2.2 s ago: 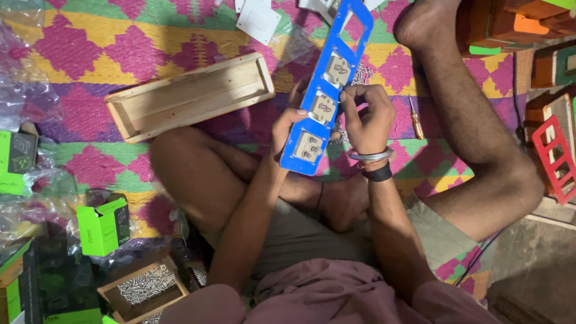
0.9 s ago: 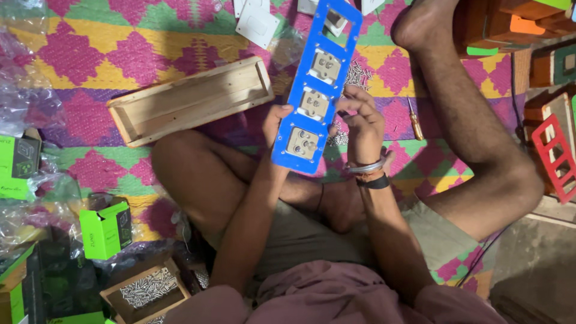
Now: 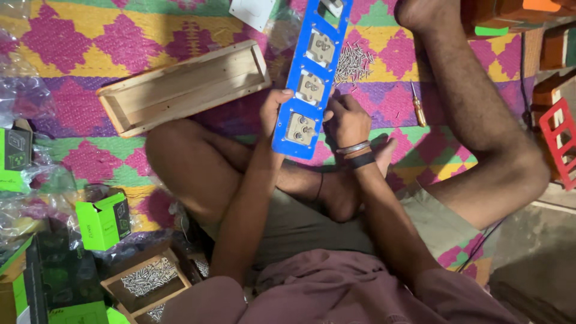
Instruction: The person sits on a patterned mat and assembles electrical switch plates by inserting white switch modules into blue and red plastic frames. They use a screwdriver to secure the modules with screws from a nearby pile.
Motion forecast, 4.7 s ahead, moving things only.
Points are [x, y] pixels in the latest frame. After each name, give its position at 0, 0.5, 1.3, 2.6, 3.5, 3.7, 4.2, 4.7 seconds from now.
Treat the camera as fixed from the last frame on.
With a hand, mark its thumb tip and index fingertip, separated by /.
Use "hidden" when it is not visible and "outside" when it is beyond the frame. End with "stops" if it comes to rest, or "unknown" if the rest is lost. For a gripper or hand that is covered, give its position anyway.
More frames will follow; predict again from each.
blue switch plate frame: [314, 70] [326, 74] [341, 82] [338, 84] [345, 87] [347, 88] [348, 93] [337, 91]
left hand: [287, 91]/[317, 77] [301, 97]/[309, 59] [317, 107]/[328, 67] [322, 111]/[329, 70] [330, 116]/[337, 76] [334, 114]/[338, 74] [341, 125]/[343, 78] [336, 124]/[324, 62]
right hand: [330, 110]/[327, 102] [359, 92]/[361, 89] [349, 73]/[350, 66] [347, 66]/[358, 67] [360, 66]/[378, 72] [362, 73]/[378, 73] [395, 61]/[391, 67] [393, 82]/[381, 94]

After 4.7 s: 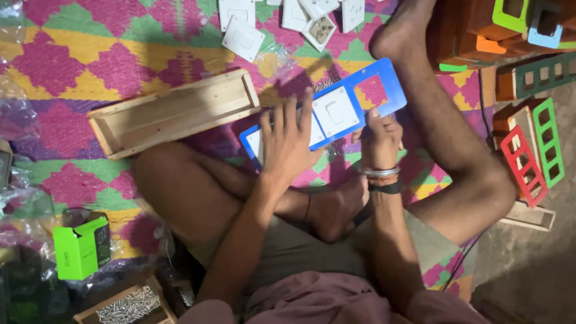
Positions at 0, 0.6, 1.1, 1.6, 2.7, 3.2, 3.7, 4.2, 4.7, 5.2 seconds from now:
blue switch plate frame: [322, 117] [227, 62] [247, 72] [270, 90] [269, 100] [265, 106] [267, 111] [272, 116] [261, 116] [246, 96]
white socket module: [353, 14] [353, 14] [351, 27] [352, 80] [327, 89] [327, 93] [325, 101] [328, 106] [318, 103] [296, 75]
left hand: [321, 148]/[310, 90] [237, 88]/[204, 34] [244, 102]/[229, 46] [260, 111]/[271, 62] [261, 123]/[271, 72] [263, 129]/[268, 78] [266, 130]/[273, 81] [276, 138]/[280, 86] [273, 140]/[279, 84] [268, 113]/[252, 60]
right hand: [373, 110]/[362, 120] [359, 51]/[350, 73] [351, 22]/[361, 15] [364, 81]/[367, 64] [321, 121]/[324, 68] [328, 117]/[319, 70] [325, 123]/[316, 79] [345, 107]/[335, 115] [354, 109]/[348, 108] [311, 115]/[331, 96]

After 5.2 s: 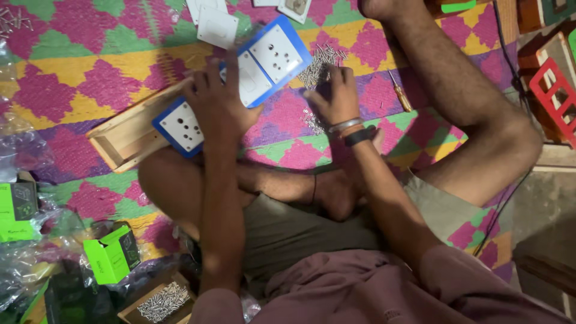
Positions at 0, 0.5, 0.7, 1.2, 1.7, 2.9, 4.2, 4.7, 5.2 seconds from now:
blue switch plate frame: [234, 86] [244, 91] [248, 93] [248, 94] [249, 96] [255, 99] stops
white socket module: [276, 54] [292, 62] [294, 64] [295, 66] [296, 67] [306, 73] [302, 68] [306, 68] [306, 69]
left hand: [261, 99]/[231, 48] [269, 104]/[247, 52] [273, 106]/[252, 52] [272, 108]/[251, 55] [273, 110]/[253, 56] [280, 111]/[265, 60] [277, 109]/[261, 58] [282, 108]/[265, 57] [283, 110]/[266, 58]
right hand: [307, 92]/[324, 68] [332, 63]/[331, 59] [350, 65]/[346, 67] [355, 62]/[349, 69] [348, 75]/[337, 70] [327, 77]/[338, 72] [324, 102]/[319, 97] [319, 94]/[314, 87] [311, 90]/[309, 86]

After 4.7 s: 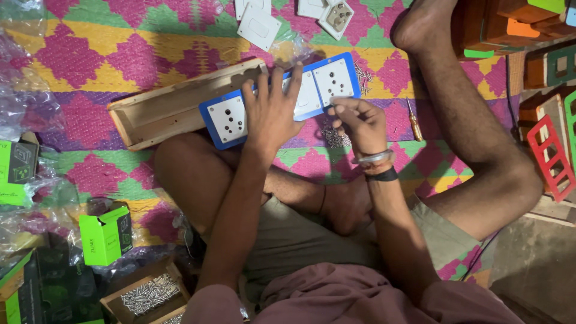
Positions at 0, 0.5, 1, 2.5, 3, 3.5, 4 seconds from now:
white socket module: [334, 82] [334, 83] [334, 83] [330, 80] [336, 87] [341, 90] [344, 90]
left hand: [301, 115]/[297, 64] [302, 118]/[298, 65] [300, 119]/[299, 66] [301, 120]/[292, 67] [302, 121]/[301, 69] [305, 122]/[307, 69] [304, 122]/[312, 66]
right hand: [340, 109]/[336, 101] [333, 103]/[331, 99] [335, 103]/[342, 104] [358, 123]/[350, 119] [374, 84]/[377, 86] [364, 66]/[363, 63] [362, 74]/[361, 69]

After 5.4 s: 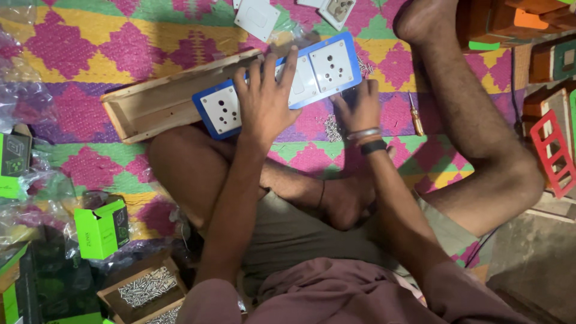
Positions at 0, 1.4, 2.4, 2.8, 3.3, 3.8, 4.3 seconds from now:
blue switch plate frame: [277, 86] [283, 92] [285, 98] [288, 98] [291, 99] [293, 101] [300, 104]
white socket module: [331, 67] [340, 76] [343, 85] [346, 84] [346, 84] [350, 86] [354, 88]
left hand: [298, 104]/[293, 49] [301, 112]/[305, 54] [298, 110]/[314, 58] [306, 117]/[314, 62] [307, 117]/[314, 61] [306, 117]/[319, 63] [311, 118]/[322, 68]
right hand: [339, 93]/[356, 81] [386, 79]/[384, 72] [339, 71]/[341, 68] [335, 72]/[345, 61] [353, 73]/[362, 59] [343, 77]/[363, 57] [345, 74]/[363, 59]

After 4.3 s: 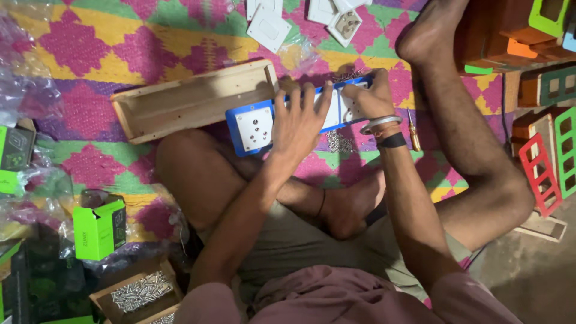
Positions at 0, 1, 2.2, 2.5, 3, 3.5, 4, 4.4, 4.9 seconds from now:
blue switch plate frame: [302, 114] [339, 165] [300, 158] [305, 159] [303, 162] [301, 162] [299, 160] stops
white socket module: [356, 102] [372, 128] [321, 112] [328, 116] [327, 119] [322, 115] [322, 114] [321, 112] [318, 107]
left hand: [313, 129]/[327, 82] [349, 167]/[381, 120] [295, 135]/[329, 123] [302, 139]/[335, 128] [303, 140]/[329, 131] [298, 136]/[328, 130] [295, 133]/[325, 127] [295, 133]/[326, 129] [294, 129]/[325, 114]
right hand: [347, 88]/[365, 76] [399, 109]/[379, 121] [330, 128]/[333, 125] [352, 116]/[348, 116] [344, 116]/[342, 116] [339, 124]/[340, 113] [344, 139]/[343, 115] [343, 139]/[346, 112] [328, 132]/[328, 125]

